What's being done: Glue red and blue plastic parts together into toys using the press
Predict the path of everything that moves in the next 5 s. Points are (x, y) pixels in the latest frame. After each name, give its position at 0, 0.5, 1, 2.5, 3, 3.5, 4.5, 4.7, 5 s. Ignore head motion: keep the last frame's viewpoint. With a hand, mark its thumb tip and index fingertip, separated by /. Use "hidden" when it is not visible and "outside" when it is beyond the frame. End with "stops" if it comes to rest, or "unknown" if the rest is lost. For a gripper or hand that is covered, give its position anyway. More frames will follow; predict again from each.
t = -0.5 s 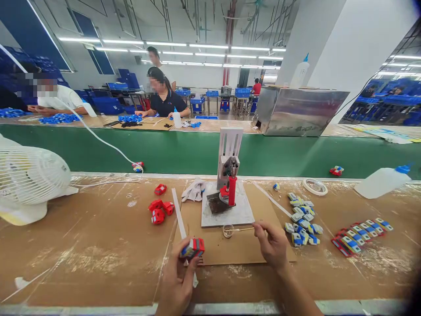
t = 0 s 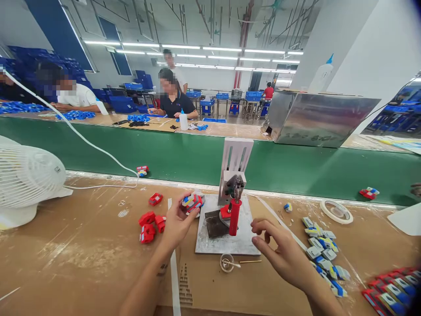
red and blue toy robot: (192, 203) (216, 226) (220, 228) hidden hidden (212, 210) (209, 205) (208, 204) (220, 206)
red and blue toy robot: (226, 213) (226, 213) (226, 213) outside (383, 305) (386, 304) (392, 301) stops
red press lever handle: (234, 218) (234, 218) (238, 226) (251, 142) (251, 142) (251, 142) (254, 149) stops
left hand: (199, 208)/(191, 194) (211, 233)/(228, 230) (214, 233)/(234, 235) unknown
right hand: (255, 238)/(254, 239) (235, 248)/(229, 235) (241, 253)/(233, 238) outside (383, 308)/(382, 299) unknown

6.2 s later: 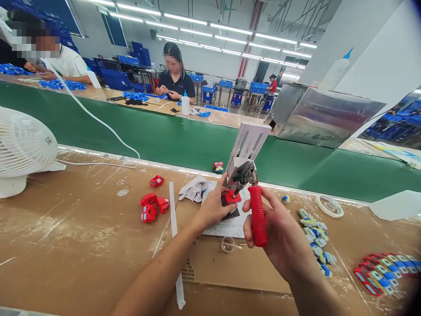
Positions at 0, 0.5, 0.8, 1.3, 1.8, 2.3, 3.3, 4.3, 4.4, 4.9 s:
red plastic toy body: (149, 213) (149, 213) (149, 213) (149, 213) (147, 220) (143, 224) (200, 203) (193, 211) (194, 204) (198, 207)
cotton glue swab: (234, 246) (234, 246) (234, 246) (234, 246) (235, 247) (235, 249) (230, 253) hidden hidden (229, 244)
red press lever handle: (258, 216) (250, 210) (243, 200) (242, 204) stops
left hand: (236, 206)/(227, 174) (235, 206)/(227, 177) (234, 204)/(227, 177) (162, 199)/(157, 187) (154, 221)/(149, 208) (146, 227)/(148, 210) (210, 209)/(199, 186) (192, 195)/(201, 197) (192, 195)/(201, 198) (197, 198)/(203, 198)
right hand: (269, 209)/(254, 191) (237, 206)/(237, 203) (234, 200)/(235, 197) (280, 216)/(272, 220) (241, 260)/(237, 247) (242, 252)/(238, 249) (239, 267)/(231, 255) (228, 249)/(226, 256) (228, 248)/(226, 255) (231, 244)/(229, 248)

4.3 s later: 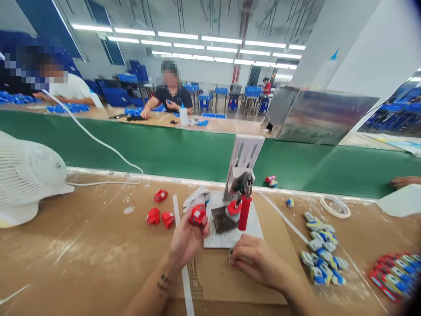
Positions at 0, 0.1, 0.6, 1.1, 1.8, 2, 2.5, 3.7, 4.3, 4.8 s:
red plastic toy body: (198, 216) (198, 209) (203, 212) (210, 214) (224, 230) (230, 240) (231, 241) (225, 238) (221, 228) (220, 227)
cotton glue swab: hidden hidden (236, 245) (242, 240) (256, 232) (253, 232) (245, 234) (246, 233) (241, 242) (242, 239)
left hand: (196, 201)/(205, 202) (195, 200)/(205, 202) (200, 203)/(207, 202) (211, 218)/(209, 204) (230, 243)/(225, 224) (238, 252)/(233, 235) (239, 253)/(236, 237) (231, 246)/(233, 234) (222, 237)/(225, 225) (223, 234)/(224, 224)
right hand: (235, 251)/(234, 258) (235, 250)/(233, 256) (238, 245)/(236, 249) (244, 241)/(246, 243) (265, 229)/(270, 230) (259, 230)/(265, 232) (251, 232)/(259, 235) (251, 233)/(257, 236) (244, 243)/(245, 246) (248, 239)/(251, 243)

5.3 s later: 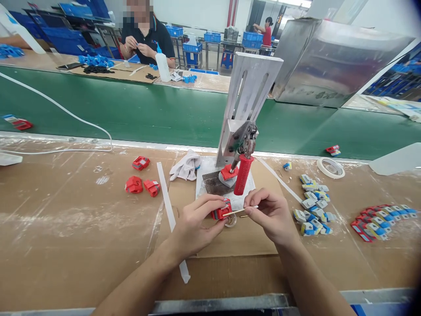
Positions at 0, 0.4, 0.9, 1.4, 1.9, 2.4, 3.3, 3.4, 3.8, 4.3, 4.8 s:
red plastic toy body: (222, 210) (222, 209) (221, 208) (219, 208) (217, 207) (207, 200) (205, 196) (206, 197) (211, 210) (208, 203) (202, 214)
blue and grey toy legs part: hidden hidden hidden hidden hidden hidden (361, 167) (333, 183) (258, 214) (246, 206) (237, 205)
cotton glue swab: (239, 211) (237, 211) (240, 208) (240, 207) (244, 207) (231, 225) stops
left hand: (224, 216)/(228, 209) (224, 215)/(228, 209) (222, 215)/(228, 207) (219, 213)/(228, 205) (217, 212)/(226, 204) (211, 204)/(217, 195) (213, 210)/(208, 187) (213, 212)/(209, 187) (216, 227)/(217, 194) (218, 217)/(211, 196) (219, 222)/(197, 210)
right hand: (244, 208)/(253, 210) (242, 208)/(250, 210) (245, 206)/(252, 208) (246, 204)/(252, 207) (251, 207)/(259, 211) (248, 232)/(241, 226) (344, 176)/(360, 154) (321, 195)/(344, 173) (263, 219)/(261, 204) (244, 216)/(250, 204) (241, 216)/(239, 207)

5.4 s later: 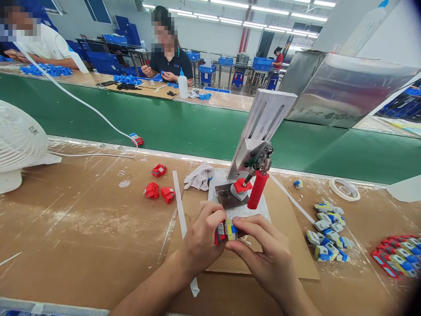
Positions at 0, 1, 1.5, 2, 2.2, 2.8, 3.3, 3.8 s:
red and blue toy robot: (241, 187) (241, 187) (241, 187) (241, 187) (241, 187) (241, 187) (241, 187) (236, 217)
red plastic toy body: (220, 232) (223, 235) (237, 234) (239, 243) (240, 236) (217, 214) (237, 198) (217, 227)
blue and grey toy legs part: (232, 229) (230, 257) (238, 258) (240, 268) (240, 259) (213, 227) (233, 208) (205, 239)
red press lever handle: (257, 190) (257, 190) (257, 190) (257, 190) (257, 190) (257, 190) (323, 193) (309, 90)
left hand: (232, 227)/(230, 218) (223, 237)/(226, 223) (239, 292)/(236, 221) (242, 298)/(241, 231) (243, 289)/(240, 222) (205, 233)/(221, 216) (229, 217)/(238, 201) (203, 260)/(220, 224)
right hand: (228, 242)/(231, 226) (230, 267)/(231, 231) (239, 267)/(250, 222) (242, 277)/(248, 233) (242, 276)/(250, 226) (264, 237)/(254, 212) unknown

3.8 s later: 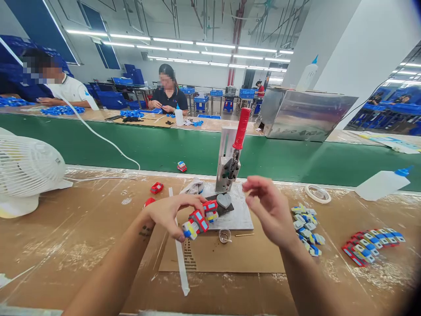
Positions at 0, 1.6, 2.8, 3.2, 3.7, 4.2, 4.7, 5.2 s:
red plastic toy body: (199, 221) hidden (223, 193) stops
red press lever handle: (241, 128) (241, 128) (235, 203) (232, 199) (235, 199) (234, 195) (231, 192) (231, 194)
right hand: (248, 196)/(247, 179) (331, 229)/(334, 224) (219, 207)/(224, 210) (226, 202)/(228, 196) (222, 188)/(233, 201) (219, 193)/(228, 201) (221, 192)/(223, 193) (237, 232)/(238, 230)

